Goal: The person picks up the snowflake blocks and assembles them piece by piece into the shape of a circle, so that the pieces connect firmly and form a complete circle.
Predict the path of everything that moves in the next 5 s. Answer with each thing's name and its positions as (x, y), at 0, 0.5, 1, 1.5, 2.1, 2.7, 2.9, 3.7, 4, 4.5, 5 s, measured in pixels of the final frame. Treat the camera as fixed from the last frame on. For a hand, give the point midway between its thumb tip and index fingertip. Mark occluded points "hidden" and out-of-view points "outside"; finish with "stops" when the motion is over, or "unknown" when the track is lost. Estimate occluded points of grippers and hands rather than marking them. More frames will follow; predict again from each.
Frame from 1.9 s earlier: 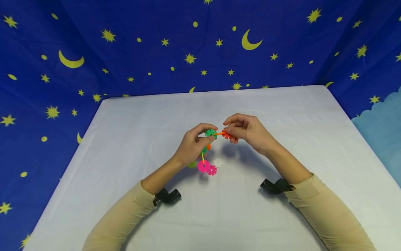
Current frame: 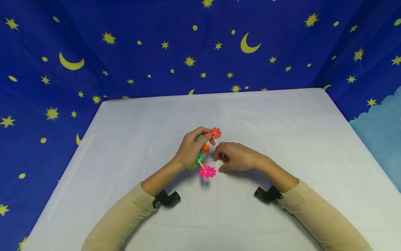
red snowflake block: (216, 133) (216, 134) (215, 133) (215, 132) (215, 132) (213, 134) (214, 134) (214, 134) (212, 135) (209, 135) (206, 135)
white snowflake block: (219, 165) (219, 162) (225, 143) (226, 136) (225, 132) (221, 134) (222, 135) (222, 133) (220, 134) (218, 136) (214, 135)
right hand: (216, 166) (217, 162) (221, 146) (224, 139) (223, 136) (222, 139) (221, 139) (220, 136) (219, 136) (217, 138) (216, 143)

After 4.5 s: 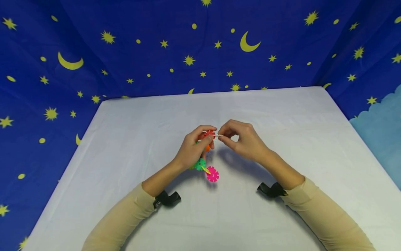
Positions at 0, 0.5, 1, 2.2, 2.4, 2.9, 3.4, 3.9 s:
pink snowflake block: (212, 171) (212, 171) (212, 171) (214, 166) (216, 160) (220, 143) (223, 136) (224, 134)
right hand: (217, 137) (216, 142) (212, 165) (213, 166) (215, 158) (220, 141) (221, 134) (222, 131)

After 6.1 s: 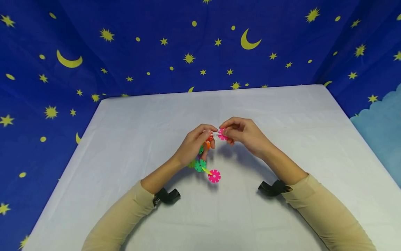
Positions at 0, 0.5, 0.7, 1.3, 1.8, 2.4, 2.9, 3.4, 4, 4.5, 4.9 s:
pink snowflake block: (223, 134) (220, 136) (220, 137) (212, 127) stops
white snowflake block: hidden hidden hidden (208, 155) (208, 155) (210, 154) (211, 155) (213, 156) (218, 152) (222, 137) (224, 133)
left hand: (212, 132) (214, 136) (214, 138) (206, 128) (206, 128) (207, 127) stops
right hand: (221, 131) (219, 133) (218, 134) (217, 139) (210, 159) (213, 159) (211, 158) (213, 157) (216, 155) (218, 140) (220, 135)

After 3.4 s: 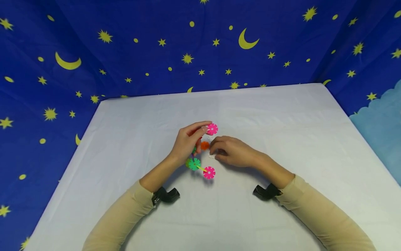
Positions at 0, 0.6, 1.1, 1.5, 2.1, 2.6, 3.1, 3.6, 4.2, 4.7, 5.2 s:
white snowflake block: (212, 155) (217, 152) (221, 137) (222, 132) (220, 130) (220, 131) (219, 132) (217, 134) (213, 131) stops
right hand: (212, 157) (215, 155) (217, 140) (219, 135) (218, 134) (217, 136) (216, 135) (213, 137) (214, 136) (214, 142) (216, 143)

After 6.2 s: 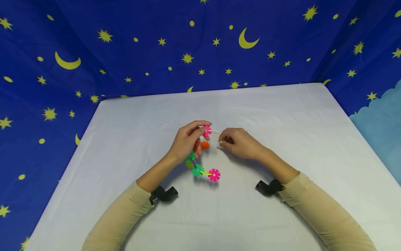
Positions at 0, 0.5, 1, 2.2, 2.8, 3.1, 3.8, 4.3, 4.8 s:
pink snowflake block: (207, 130) (206, 130) (205, 129) (206, 132) (207, 132) (206, 131) (207, 133) (207, 132) (197, 125)
white snowflake block: (215, 131) (214, 130) (213, 130) (213, 133) (213, 135) (212, 133) (212, 134) (213, 132) (205, 123)
white snowflake block: (221, 144) (221, 135) (222, 133) (220, 136) (219, 138) (218, 137) (218, 138) (219, 135) (211, 122)
left hand: (206, 127) (205, 125) (205, 126) (207, 128) (207, 128) (207, 128) (208, 129) (207, 129) (199, 120)
right hand: (219, 144) (219, 133) (220, 130) (217, 133) (216, 134) (216, 133) (216, 134) (216, 131) (214, 130)

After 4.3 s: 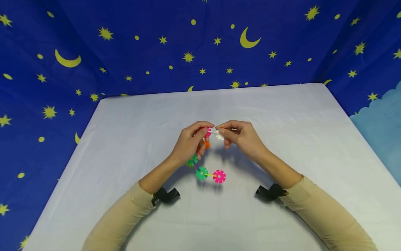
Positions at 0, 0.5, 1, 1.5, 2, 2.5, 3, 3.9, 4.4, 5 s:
multicolored snowflake block chain: (195, 160) (193, 153) (191, 149) (198, 148) (203, 149) (197, 152) (199, 158) stops
red snowflake block: hidden (193, 139) (191, 138) (189, 138) (190, 142) (184, 142) (189, 146) stops
pink snowflake block: (208, 132) (198, 124) (191, 119) (189, 120) (187, 125) (186, 129) (193, 134) stops
white snowflake block: (214, 132) (206, 122) (198, 115) (196, 117) hidden hidden hidden (197, 134) stops
white snowflake block: (220, 135) (213, 121) (205, 113) (202, 114) (197, 114) (195, 113) (203, 121) stops
orange snowflake block: (207, 145) (207, 145) (207, 145) (207, 145) (207, 145) (207, 145) (204, 144) (214, 133) (217, 125) (215, 125)
left hand: (209, 128) (200, 119) (192, 115) (192, 117) (192, 118) (191, 118) (199, 125) (201, 126) stops
right hand: (217, 130) (215, 129) (212, 151) (217, 133) (221, 127) (218, 129) (203, 144) (213, 136) (218, 126) (216, 127)

